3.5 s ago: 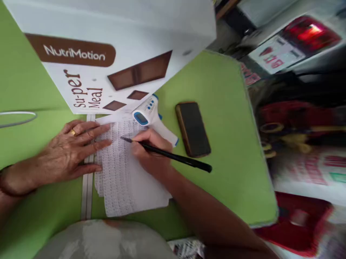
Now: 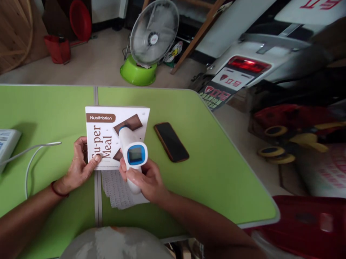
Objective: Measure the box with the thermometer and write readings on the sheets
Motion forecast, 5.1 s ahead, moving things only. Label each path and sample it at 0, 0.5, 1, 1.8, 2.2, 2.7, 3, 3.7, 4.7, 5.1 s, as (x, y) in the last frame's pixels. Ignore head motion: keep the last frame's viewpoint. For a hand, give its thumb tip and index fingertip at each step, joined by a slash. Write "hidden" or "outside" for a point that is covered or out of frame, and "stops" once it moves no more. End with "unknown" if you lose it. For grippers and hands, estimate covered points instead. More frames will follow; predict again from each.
white NutriMotion Super Meal box: (115, 137) (115, 137) (115, 137) (116, 136) (114, 135) (94, 115) (96, 114) (108, 110) stops
white and blue infrared thermometer: (133, 155) (134, 155) (133, 156) (134, 156) (132, 155) (136, 133) (136, 134) (140, 137) stops
black pen: (131, 164) (131, 164) (131, 164) (131, 164) (131, 164) (131, 164) (131, 164) (139, 161) (154, 157) (153, 159)
left hand: (99, 156)/(91, 140) (101, 158)/(93, 140) (101, 159)/(93, 140) (101, 158)/(93, 138) (98, 154)/(91, 134) (90, 143)/(74, 124) (92, 141)/(79, 127) (93, 143)/(85, 141) (110, 166)/(111, 155) (110, 166)/(112, 155)
right hand: (126, 170)/(121, 161) (127, 169)/(125, 170) (127, 170)/(124, 171) (127, 171)/(122, 167) (123, 169)/(120, 161) (132, 141)/(136, 140) (136, 142)/(139, 135) (132, 151)/(128, 143) (132, 152)/(131, 153) (131, 153)/(129, 155)

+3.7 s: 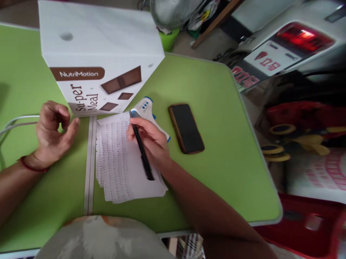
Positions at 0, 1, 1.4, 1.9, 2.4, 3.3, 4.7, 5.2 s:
black pen: (142, 149) (162, 145) (159, 146) (156, 147) (159, 146) (159, 148) stops
left hand: (81, 120)/(69, 116) (103, 151)/(106, 138) stops
right hand: (134, 135)/(130, 123) (133, 136)/(132, 138) (132, 137)/(129, 139) (130, 138)/(127, 140) (131, 137)/(129, 140) (131, 138)/(131, 140) (129, 139)/(129, 142) (130, 140)/(129, 143)

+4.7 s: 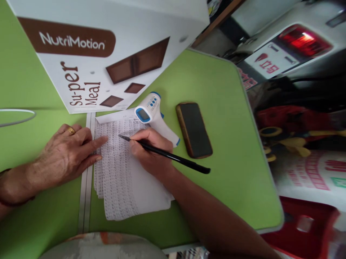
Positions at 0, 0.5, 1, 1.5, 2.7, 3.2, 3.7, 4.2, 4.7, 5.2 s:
black pen: (165, 154) (166, 154) (167, 154) (168, 155) (173, 154) (167, 155) (167, 156) (168, 155) stops

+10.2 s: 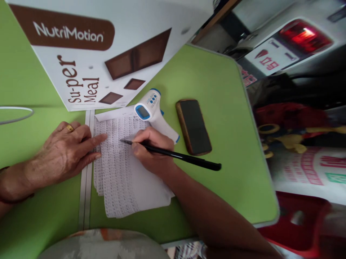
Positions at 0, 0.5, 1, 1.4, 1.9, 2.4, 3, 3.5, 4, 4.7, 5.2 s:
white NutriMotion Super Meal box: (106, 50) (106, 50) (106, 50) (106, 50) (106, 50) (90, 57) (116, 110) stops
white and blue infrared thermometer: (154, 112) (154, 112) (154, 112) (154, 112) (154, 112) (147, 109) hidden hidden hidden hidden hidden
black pen: (171, 153) (174, 151) (174, 153) (155, 158) (128, 158) stops
left hand: (99, 151)/(104, 136) (99, 152)/(104, 136) (99, 152)/(104, 136) (99, 152)/(104, 137) (67, 115)/(28, 95) (81, 109)/(57, 80) (88, 137)/(82, 114) (88, 140)/(85, 120) (90, 142)/(87, 120) (90, 143)/(86, 121) (90, 145)/(87, 122)
right hand: (134, 143)/(136, 148) (136, 141)/(138, 147) (137, 142)/(140, 148) (132, 139)/(127, 138) (143, 129)/(137, 119) (146, 121)/(146, 116) unknown

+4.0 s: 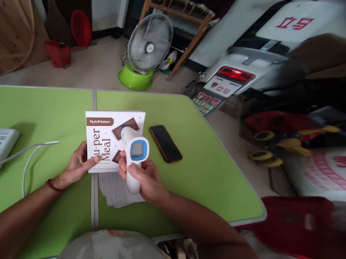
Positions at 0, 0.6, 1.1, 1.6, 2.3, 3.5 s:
white NutriMotion Super Meal box: (113, 140) (113, 140) (113, 140) (91, 121) (99, 118) (103, 112)
white and blue infrared thermometer: (134, 154) (135, 154) (134, 154) (133, 140) (131, 137) (134, 139)
black pen: (126, 169) (126, 169) (126, 169) (126, 169) (126, 169) (139, 159)
left hand: (101, 156)/(99, 146) (102, 157)/(98, 146) (102, 157)/(99, 147) (89, 144)/(81, 132) (92, 142)/(85, 131) (105, 167)/(108, 162)
right hand: (127, 165)/(123, 167) (126, 165)/(123, 167) (124, 164)/(121, 166) (124, 146)/(125, 146) (131, 145)/(134, 137) (122, 152)/(120, 151)

